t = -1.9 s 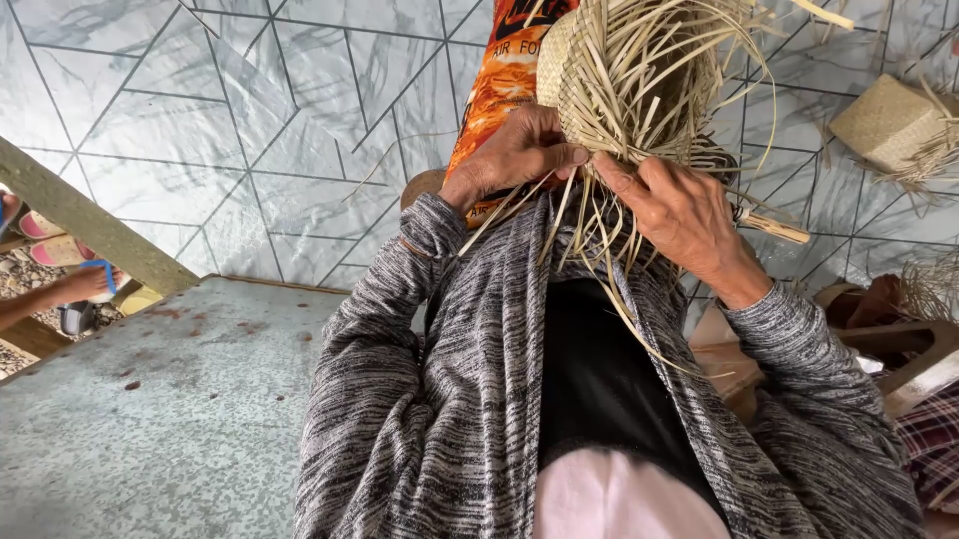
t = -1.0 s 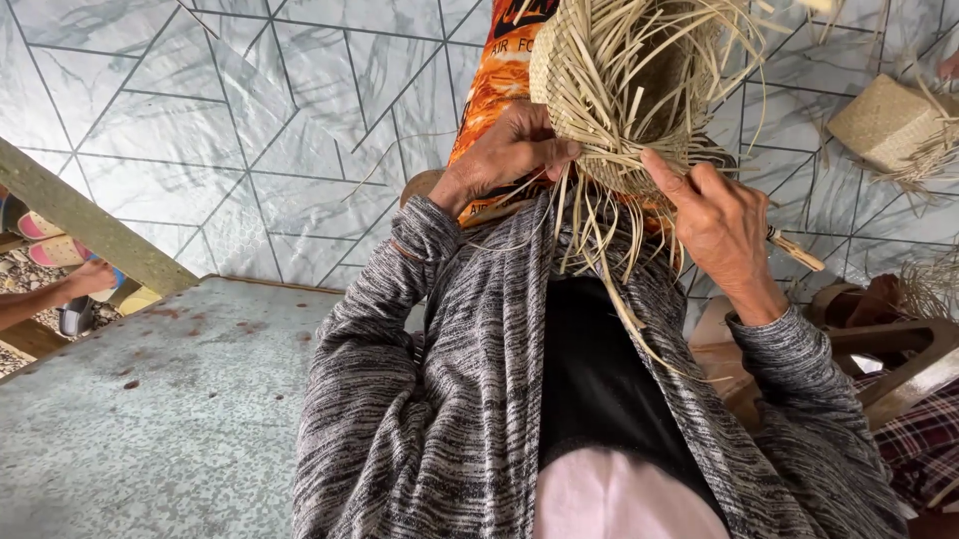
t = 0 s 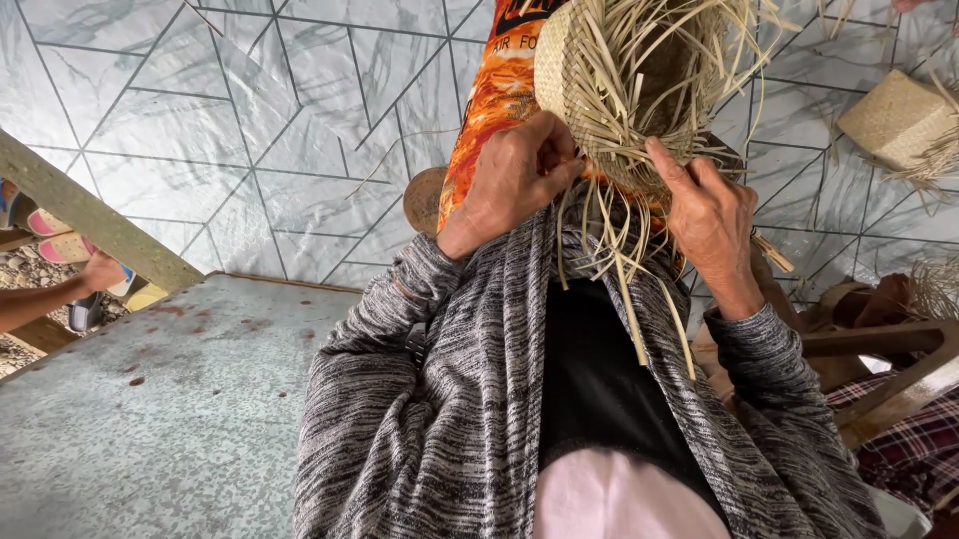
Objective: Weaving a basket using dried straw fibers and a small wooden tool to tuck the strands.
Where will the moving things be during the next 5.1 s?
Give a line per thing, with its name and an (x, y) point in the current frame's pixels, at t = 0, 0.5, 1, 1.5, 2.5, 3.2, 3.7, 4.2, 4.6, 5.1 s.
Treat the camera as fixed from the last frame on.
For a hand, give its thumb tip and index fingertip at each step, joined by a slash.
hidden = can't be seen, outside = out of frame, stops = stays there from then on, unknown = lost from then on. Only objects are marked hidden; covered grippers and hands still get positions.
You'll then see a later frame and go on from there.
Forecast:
small wooden-handled weaving tool: (764, 246) (743, 240) (747, 246) (781, 273) (805, 241) (740, 179) (767, 185) (785, 192) (801, 196) (761, 153)
left hand: (576, 168)/(565, 159) (538, 131)/(544, 125) (579, 123)/(546, 153) (572, 119)/(555, 153) (564, 116)/(542, 142) (577, 118)/(562, 151) (574, 118)/(558, 159) (568, 120)/(547, 166) (565, 116)/(537, 139) (567, 117)/(539, 142)
right hand: (697, 171)/(659, 140) (667, 173)/(632, 144) (669, 174)/(638, 149) (718, 170)/(709, 143) (905, 160)/(919, 138) (617, 134)/(627, 130) (660, 126)/(672, 137) (691, 128)/(702, 139) (697, 117)/(699, 120) (652, 124)/(606, 117)

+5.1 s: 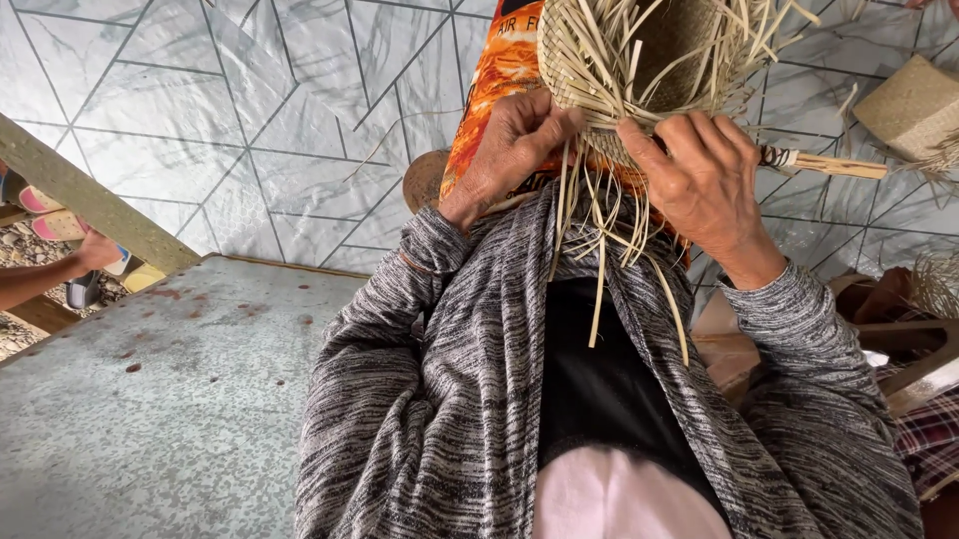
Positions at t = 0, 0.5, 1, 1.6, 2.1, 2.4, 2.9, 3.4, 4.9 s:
small wooden-handled weaving tool: (785, 157) (773, 148) (750, 139) (744, 140) (751, 150) (741, 151) (743, 141) (749, 147) (736, 151)
left hand: (580, 114)/(550, 139) (582, 122)/(569, 137) (580, 127)/(532, 160) (573, 117)/(574, 163) (573, 113)/(564, 167) (570, 116)/(577, 168) (577, 124)/(579, 170) (592, 124)/(594, 163) (557, 143)/(567, 146)
right hand: (670, 121)/(621, 113) (651, 119)/(612, 110) (625, 119)/(597, 121) (619, 115)/(596, 114) (621, 118)/(599, 118) (611, 123)/(592, 116) (611, 126)/(601, 127) (612, 126)/(614, 131) (607, 125)/(603, 119)

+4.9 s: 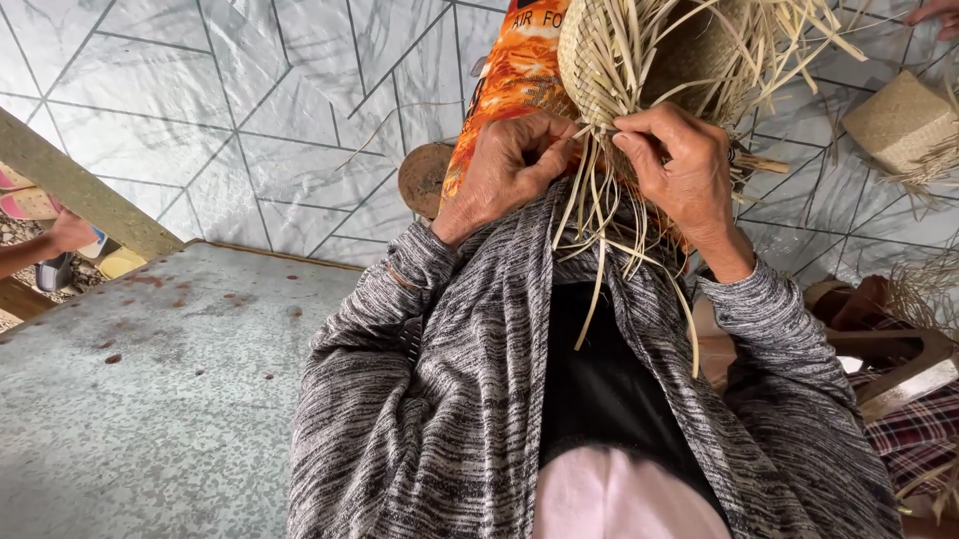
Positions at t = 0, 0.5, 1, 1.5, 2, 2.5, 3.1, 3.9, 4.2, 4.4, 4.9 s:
partly woven straw basket: (662, 57) (659, 59) (658, 63) (659, 65) (656, 68) (654, 70) (656, 74) (655, 82) (645, 85) (637, 82) (654, 83)
small wooden-handled weaving tool: (749, 162) (749, 164) (747, 173) (746, 170) (752, 180) (750, 185) (753, 198) (781, 217) (824, 215) (852, 217) (813, 201)
left hand: (572, 145)/(581, 149) (564, 139)/(575, 144) (599, 121)/(567, 149) (593, 143)/(570, 137) (593, 148)/(570, 159) (602, 150)/(561, 167) (607, 151)/(576, 173) (597, 146)/(572, 173) (584, 138)/(564, 161) (576, 127)/(556, 155) (584, 125)/(563, 160)
right hand: (620, 129)/(616, 122) (621, 128)/(618, 123) (609, 136)/(618, 144) (607, 139)/(618, 141) (645, 146)/(605, 136) (637, 145)/(604, 136) (655, 156)/(610, 140) (699, 165)/(644, 146) (727, 143)/(696, 128) (759, 131)/(746, 111) (686, 152)/(645, 153)

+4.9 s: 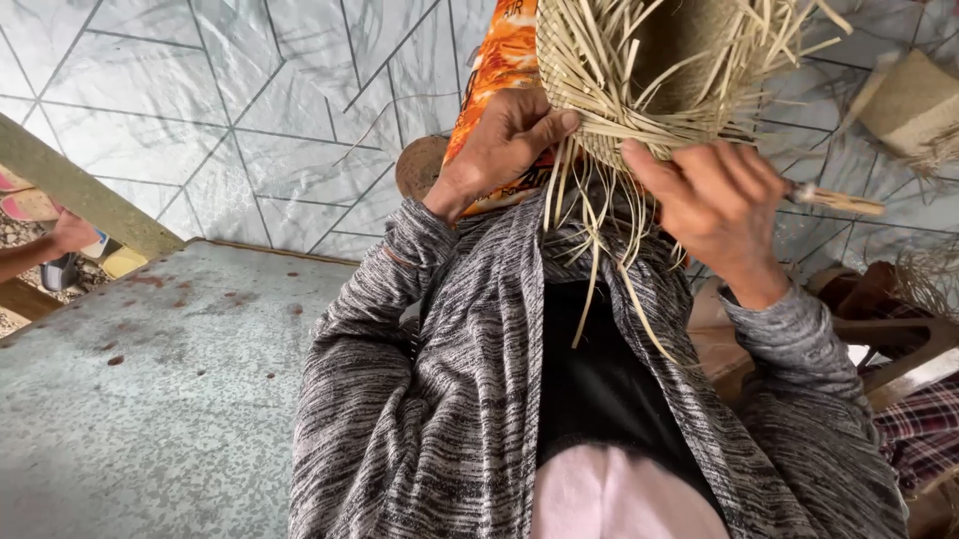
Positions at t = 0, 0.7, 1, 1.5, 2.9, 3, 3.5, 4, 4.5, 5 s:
partly woven straw basket: (647, 75) (639, 66) (637, 64) (635, 63) (638, 59) (638, 59) (641, 59) stops
small wooden-handled weaving tool: (812, 195) (776, 167) (764, 158) (748, 148) (750, 142) (746, 133) (740, 137) (732, 144) stops
left hand: (576, 119)/(555, 156) (578, 127)/(573, 135) (574, 127)/(571, 142) (573, 128)/(571, 163) (572, 127)/(571, 176) (572, 128)/(570, 175) (571, 126)/(567, 172) (550, 143)/(558, 127) (558, 156)/(564, 145) (560, 140)/(556, 147)
right hand: (682, 145)/(639, 147) (633, 122)/(592, 123) (617, 122)/(588, 126) (601, 125)/(581, 125) (593, 126)/(590, 135) (591, 125)/(589, 134) (586, 125)/(592, 135) (592, 125)/(597, 124) (595, 125)/(601, 127) (601, 128)/(593, 125)

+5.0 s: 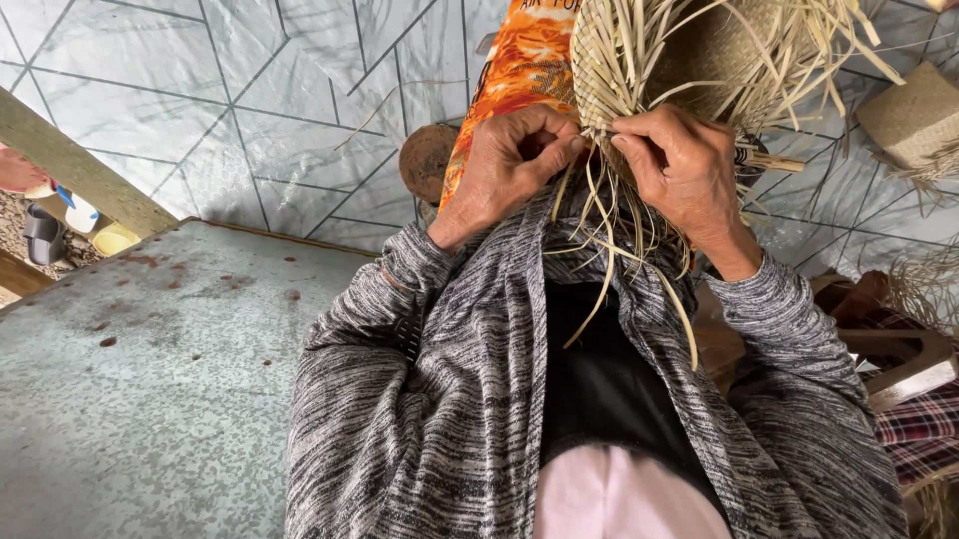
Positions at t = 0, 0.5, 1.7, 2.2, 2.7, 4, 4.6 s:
partly woven straw basket: (677, 57) (679, 59) (682, 61) (675, 66) (670, 72) (669, 78) (676, 70)
small wooden-handled weaving tool: (755, 159) (757, 162) (754, 176) (763, 173) (776, 179) (863, 218) (823, 178)
left hand: (583, 141)/(579, 148) (583, 137)/(581, 146) (589, 134)/(584, 134) (609, 144)/(581, 154) (609, 144)/(569, 165) (609, 131)/(577, 160) (612, 135)/(576, 161)
right hand: (622, 129)/(615, 126) (618, 129)/(615, 121) (621, 132)/(631, 137) (623, 138)/(619, 142) (647, 141)/(611, 135) (769, 139)/(745, 120) (699, 137)/(638, 131)

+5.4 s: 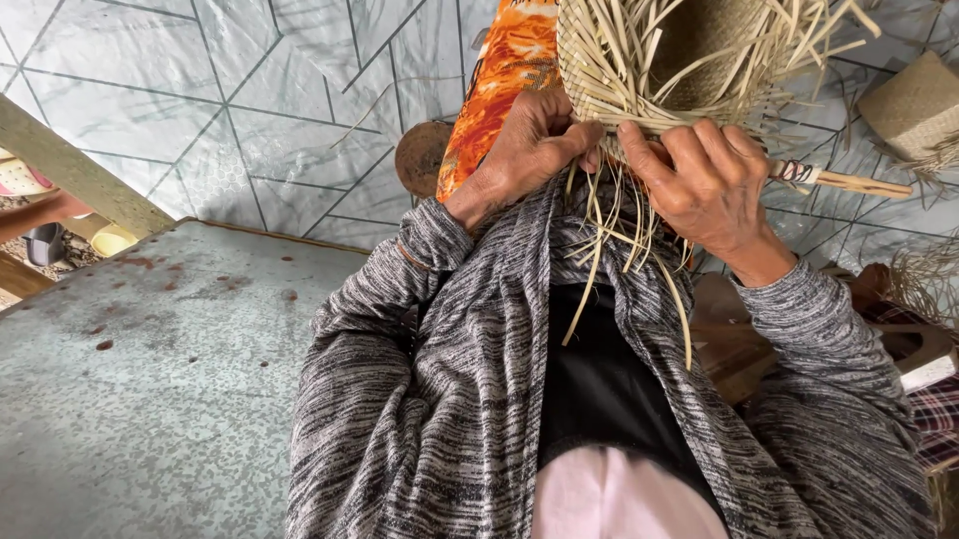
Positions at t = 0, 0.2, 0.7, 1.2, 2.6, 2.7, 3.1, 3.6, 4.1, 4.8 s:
partly woven straw basket: (665, 66) (666, 61) (666, 63) (666, 66) (681, 45) (679, 44) (684, 43) (679, 48) (678, 53) (672, 64)
small wooden-handled weaving tool: (809, 175) (811, 158) (788, 137) (794, 165) (787, 146) (783, 148) (781, 152) (781, 155) (776, 160) (773, 166)
left hand: (607, 129)/(596, 145) (604, 127)/(592, 149) (603, 132)/(592, 169) (592, 119)/(583, 163) (572, 100)/(586, 98) (582, 115)/(600, 97) (588, 134)/(590, 136) (597, 122)/(596, 130) (604, 127)/(593, 131) (618, 146)/(585, 161)
right hand: (666, 128)/(619, 117) (659, 121)/(618, 118) (635, 125)/(612, 126) (656, 129)/(619, 122) (639, 105)/(648, 112) (635, 108)/(645, 110) (646, 108)/(651, 100) (641, 119)/(647, 106) (637, 123)/(643, 117) (626, 140)/(634, 140)

